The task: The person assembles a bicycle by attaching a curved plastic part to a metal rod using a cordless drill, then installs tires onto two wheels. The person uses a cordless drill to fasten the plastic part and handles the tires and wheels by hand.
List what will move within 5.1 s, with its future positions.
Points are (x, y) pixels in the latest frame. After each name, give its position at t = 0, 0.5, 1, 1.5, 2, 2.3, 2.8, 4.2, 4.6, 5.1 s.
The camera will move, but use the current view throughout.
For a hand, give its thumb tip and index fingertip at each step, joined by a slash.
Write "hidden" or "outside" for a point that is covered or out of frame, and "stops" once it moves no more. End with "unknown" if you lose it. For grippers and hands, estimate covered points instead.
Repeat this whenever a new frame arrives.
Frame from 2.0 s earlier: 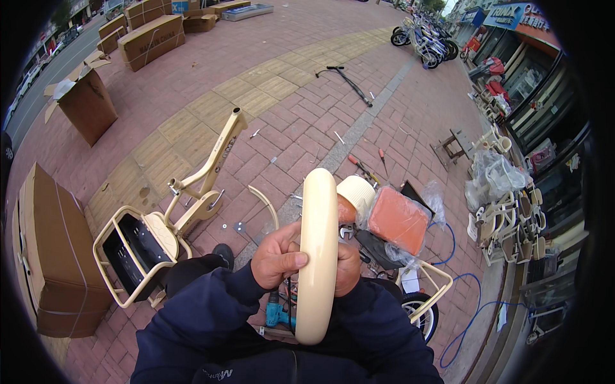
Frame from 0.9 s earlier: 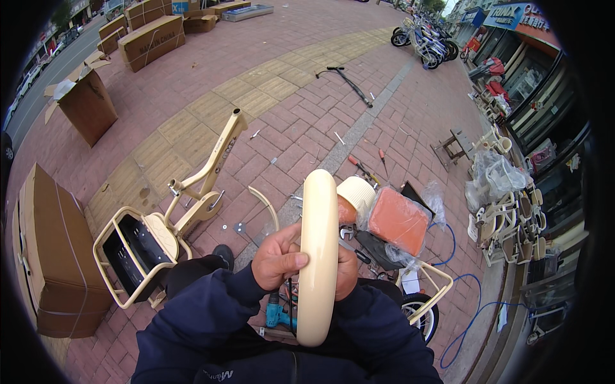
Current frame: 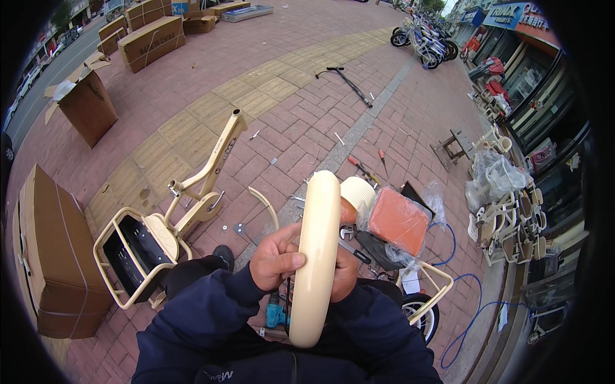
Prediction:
cream fender with black stays: (317, 257) (314, 253) (255, 177) (193, 156) (224, 173) (216, 165) (215, 170) (230, 180) stops
teal cordless drill: (276, 314) (276, 314) (276, 314) (276, 314) (274, 307) (275, 301) (332, 246) (320, 237) (323, 242) (321, 247)
left hand: (303, 257)/(314, 223) (300, 246)/(311, 222) (215, 161)/(224, 169) (206, 172)/(212, 164) (212, 174)/(221, 171) (214, 166)/(222, 167) (224, 170)/(232, 172) (248, 181)/(253, 183) (249, 185)/(253, 187) (252, 190)/(255, 192)
right hand: (303, 268)/(303, 255) (300, 266)/(298, 254) (332, 221)/(332, 215) (301, 308)/(305, 308) (284, 319)/(286, 312) (290, 312)/(297, 306) (333, 267)/(331, 243) (322, 279)/(316, 269) (322, 282)/(318, 269) (321, 286)/(318, 270)

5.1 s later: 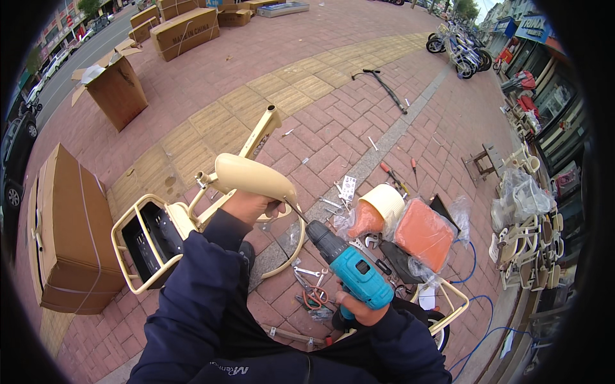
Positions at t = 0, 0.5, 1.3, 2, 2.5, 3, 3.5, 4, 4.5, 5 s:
cream fender with black stays: (264, 180) (272, 176) (365, 223) (400, 243) (308, 122) (299, 112) (300, 115) (308, 103) (309, 113) (314, 115)
teal cordless drill: (357, 272) (395, 249) (405, 241) (444, 227) (391, 258) (379, 264) (378, 265) (376, 271) (376, 275) (373, 278)
left hand: (283, 192)/(286, 194) (284, 186)/(289, 187) (319, 230)/(316, 234) (345, 278)/(349, 273) (304, 202)/(298, 186) (296, 199)/(291, 182) (296, 198)/(290, 184) (295, 205)/(290, 190) (295, 209)/(292, 194) (293, 210)/(291, 194)
right hand: (342, 297)/(341, 280) (374, 277)/(367, 247) (393, 270)/(384, 240) (437, 239)/(423, 220) (375, 284)/(372, 257) (363, 291)/(360, 264) (362, 291)/(359, 266) (359, 295)/(356, 277) (359, 299)/(355, 281) (356, 301)/(354, 281)

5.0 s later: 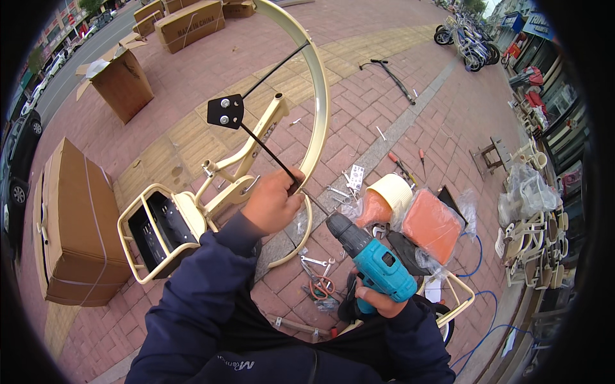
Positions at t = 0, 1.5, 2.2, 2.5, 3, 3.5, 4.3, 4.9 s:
cream fender with black stays: (322, 101) (319, 140) (321, 193) (320, 213) (310, 218) (359, 193) (359, 203) (359, 203)
second cream fender with stays: (309, 224) (309, 224) (309, 224) (309, 224) (306, 195) (356, 181) (355, 197) (355, 197)
teal cordless drill: (381, 267) (303, 297) stops
cream tubular backrest frame: (455, 298) (455, 298) (455, 298) (455, 298) (455, 298) (455, 298) (455, 298) (427, 306)
left hand: (301, 197)/(299, 181) (313, 200)/(310, 188) (316, 262)/(313, 252) (326, 298)/(326, 276) (327, 309)/(333, 277) (335, 302)/(341, 276) (329, 283)/(337, 258) (333, 280)/(336, 259)
right hand: (363, 291)/(362, 270) (314, 307)/(318, 299) (322, 226)/(316, 233) (310, 241)/(313, 245) (299, 245)/(306, 248) (342, 213)/(350, 218) (410, 213)/(416, 212) (434, 309)/(436, 312)

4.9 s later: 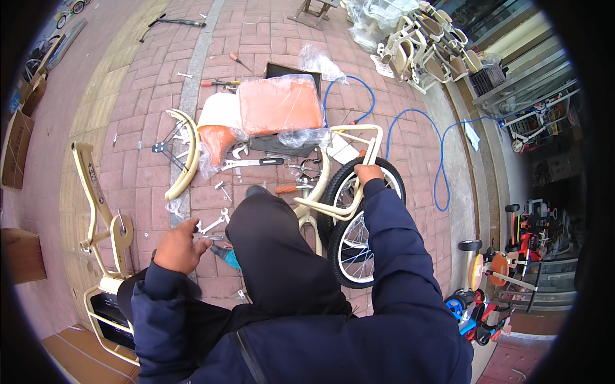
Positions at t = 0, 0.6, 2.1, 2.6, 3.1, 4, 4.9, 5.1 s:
cream tubular backrest frame: (346, 171) (401, 147) (219, 162) stops
spoked wheel with black tire: (360, 252) (360, 252) (370, 241) (387, 243) (274, 129) (130, 248) (158, 261) (160, 266)
left hand: (207, 242)/(195, 221) (215, 240)/(204, 220) (202, 240)/(205, 219) (206, 227)/(198, 208) (154, 185)/(159, 172) (102, 266)/(98, 242) (144, 273)/(138, 276) (145, 284)/(139, 283)
right hand: (356, 169)/(362, 169) (417, 152)/(410, 141) (337, 224)/(359, 219) (392, 221)/(394, 230) (325, 207)/(315, 146) (159, 268)/(161, 264) (173, 292)/(169, 295) (172, 296)/(170, 299)

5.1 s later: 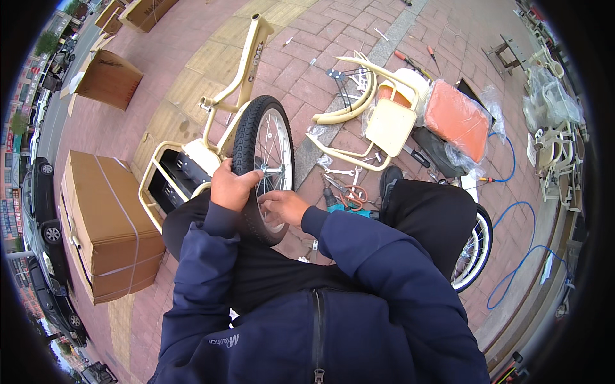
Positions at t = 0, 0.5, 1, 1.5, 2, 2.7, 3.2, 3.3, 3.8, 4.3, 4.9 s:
spoked wheel with black tire: (265, 170) (280, 172) (290, 154) (294, 152) stops
left hand: (259, 174)/(249, 169) (279, 204)/(258, 198) (286, 184)/(261, 180) (290, 184)/(266, 178) (289, 184)/(262, 178) (288, 183)/(264, 178) stops
right hand: (266, 202)/(259, 204) (268, 199)/(271, 201) (279, 183)/(275, 188) (282, 185)/(274, 188) (281, 185)/(272, 187) (281, 186)/(271, 188) (280, 189)/(276, 192) (280, 189)/(277, 191) (281, 185)/(282, 185) (282, 188)/(284, 195) (281, 181)/(282, 184)

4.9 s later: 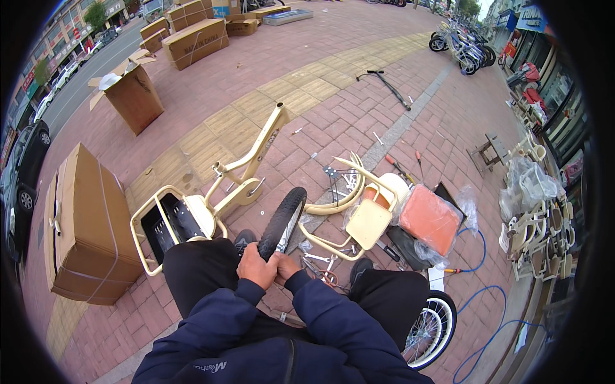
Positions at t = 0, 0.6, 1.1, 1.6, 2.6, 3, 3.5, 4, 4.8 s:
spoked wheel with black tire: (283, 228) (273, 239) (274, 236) (275, 230) (275, 222) (275, 221) (264, 219) (255, 218) (264, 221)
plastic-wrapped cream fender: hidden (421, 282) (421, 282) (421, 282) (412, 295) (405, 227) (385, 255) stops
blue air hose with yellow nozzle: (451, 271) (451, 271) (451, 271) (451, 271) (451, 271) (451, 271) (451, 271) (451, 271) (457, 290)
left hand: (276, 254)/(257, 245) (266, 243)/(249, 236) (261, 233)/(247, 228) (259, 216)/(245, 212) (254, 200)/(240, 197) (255, 197)/(241, 196) (243, 190)/(230, 188) (236, 183)/(222, 182) (241, 195)/(227, 192)
right hand: (265, 254)/(265, 256) (312, 231)/(311, 231) (503, 295)/(508, 286) (434, 299)/(436, 294) (425, 280)/(423, 287) (418, 215)/(415, 218) (441, 265)/(441, 269) (430, 277)/(431, 283) (464, 277)/(460, 287)

